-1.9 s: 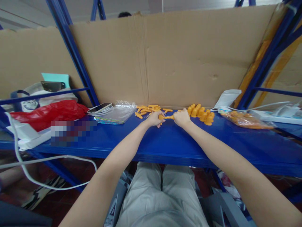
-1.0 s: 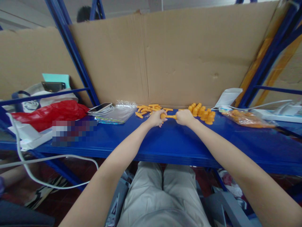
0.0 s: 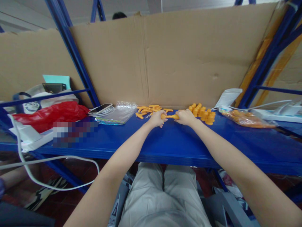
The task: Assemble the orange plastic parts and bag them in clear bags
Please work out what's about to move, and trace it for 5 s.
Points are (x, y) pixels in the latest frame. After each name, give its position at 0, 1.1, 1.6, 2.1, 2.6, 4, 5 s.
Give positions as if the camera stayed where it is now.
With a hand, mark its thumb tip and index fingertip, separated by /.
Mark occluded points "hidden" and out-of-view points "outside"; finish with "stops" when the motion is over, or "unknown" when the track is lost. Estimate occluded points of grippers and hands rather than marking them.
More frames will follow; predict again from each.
orange T-handle corkscrew: (166, 117) (166, 116) (166, 116) (166, 118) (166, 117) (180, 112) (179, 111)
orange plastic corkscrew sleeve: (176, 117) (177, 116) (178, 118) (176, 117) (176, 119) (184, 114) (183, 115)
right hand: (175, 119)/(176, 116) (179, 118)/(176, 118) (179, 123)/(175, 123) (177, 117)/(176, 116) (178, 122)/(177, 122) (182, 117)/(184, 113) (183, 117)/(185, 117)

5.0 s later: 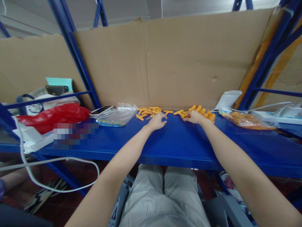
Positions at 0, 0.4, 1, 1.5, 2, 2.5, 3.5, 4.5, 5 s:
orange T-handle corkscrew: (168, 112) (168, 112) (168, 112) (168, 112) (167, 112) (164, 112) hidden (166, 120) (159, 122)
left hand: (165, 122)/(167, 120) (165, 122)/(167, 120) (164, 121)/(166, 120) (163, 120)/(167, 115) (163, 115)/(166, 113) (160, 110)/(162, 110) (162, 99)/(162, 99) (168, 122)/(168, 122) (156, 120)/(156, 119)
right hand: (183, 119)/(185, 119) (183, 119)/(182, 112) (181, 120)/(179, 114) (183, 119)/(178, 114) stops

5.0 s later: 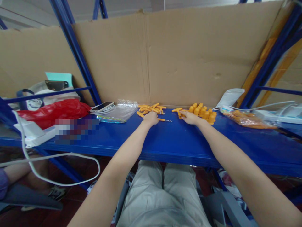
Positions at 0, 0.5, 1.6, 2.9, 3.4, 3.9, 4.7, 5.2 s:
orange plastic corkscrew sleeve: hidden hidden (194, 118) (181, 115) (179, 115) (179, 114) (175, 114) (175, 115)
left hand: (156, 118)/(156, 116) (158, 118)/(159, 118) (158, 120)/(158, 120) (159, 118)/(161, 115) stops

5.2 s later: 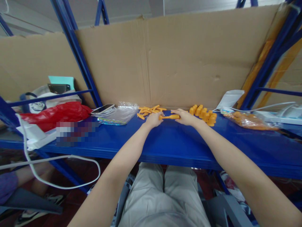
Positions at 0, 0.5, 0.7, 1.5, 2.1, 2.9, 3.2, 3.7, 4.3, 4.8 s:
left hand: (162, 120)/(163, 116) (160, 121)/(162, 116) (161, 121)/(162, 115) (161, 121)/(162, 116) (161, 121)/(162, 116) (165, 122)/(165, 117) stops
right hand: (176, 119)/(169, 112) (172, 117)/(174, 118) (172, 116)/(173, 117) (173, 116)/(177, 120) (172, 112)/(175, 115) (175, 112)/(176, 116) (177, 111)/(176, 115) (178, 113)/(176, 119) (178, 109)/(177, 114) (177, 108)/(177, 115)

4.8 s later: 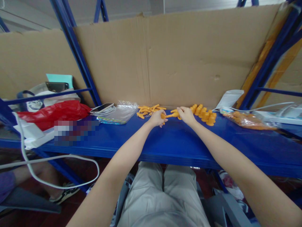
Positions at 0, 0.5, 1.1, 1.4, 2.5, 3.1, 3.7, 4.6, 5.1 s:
orange T-handle corkscrew: (165, 117) (165, 117) (164, 117) (166, 117) (165, 115) (164, 115) (170, 106) (178, 110) (180, 109)
orange plastic corkscrew sleeve: (176, 114) (177, 117) (174, 116) (175, 117) (175, 116) (175, 116) (180, 109) (186, 111) (186, 115)
left hand: (167, 120)/(167, 116) (167, 121)/(166, 117) (166, 121)/(166, 116) (168, 121)/(168, 117) (164, 119)/(165, 115) (162, 117)/(164, 114) (158, 114)/(160, 105) (160, 116)/(162, 110) (161, 116)/(163, 111)
right hand: (177, 108)/(177, 115) (178, 110)/(176, 118) (174, 117)/(173, 114) (175, 116)/(175, 116) (174, 118)/(173, 115) (172, 119)/(171, 114) (176, 111)/(178, 109) (180, 109)/(182, 110) (183, 108)/(185, 108)

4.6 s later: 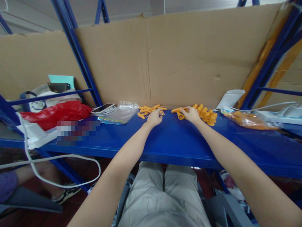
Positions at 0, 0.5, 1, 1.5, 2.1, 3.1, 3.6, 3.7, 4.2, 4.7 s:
orange T-handle corkscrew: hidden hidden hidden hidden (161, 109) (167, 108) (163, 119) (164, 119) (167, 122) (168, 121)
left hand: (161, 116)/(163, 110) (161, 116)/(163, 111) (161, 116)/(164, 111) (161, 116)/(163, 112) (160, 119)/(163, 111) (163, 99)/(164, 100) (166, 105)/(167, 106) (169, 105)/(170, 107) (171, 115)/(172, 118) (165, 121)/(166, 122)
right hand: (181, 109)/(182, 110) (183, 108)/(185, 108) (182, 112)/(185, 111) (181, 115)/(179, 113) (182, 118)/(177, 112) (181, 117)/(178, 115) (182, 116)/(180, 112) (182, 117)/(179, 113) (180, 116)/(175, 113) (178, 116)/(174, 112)

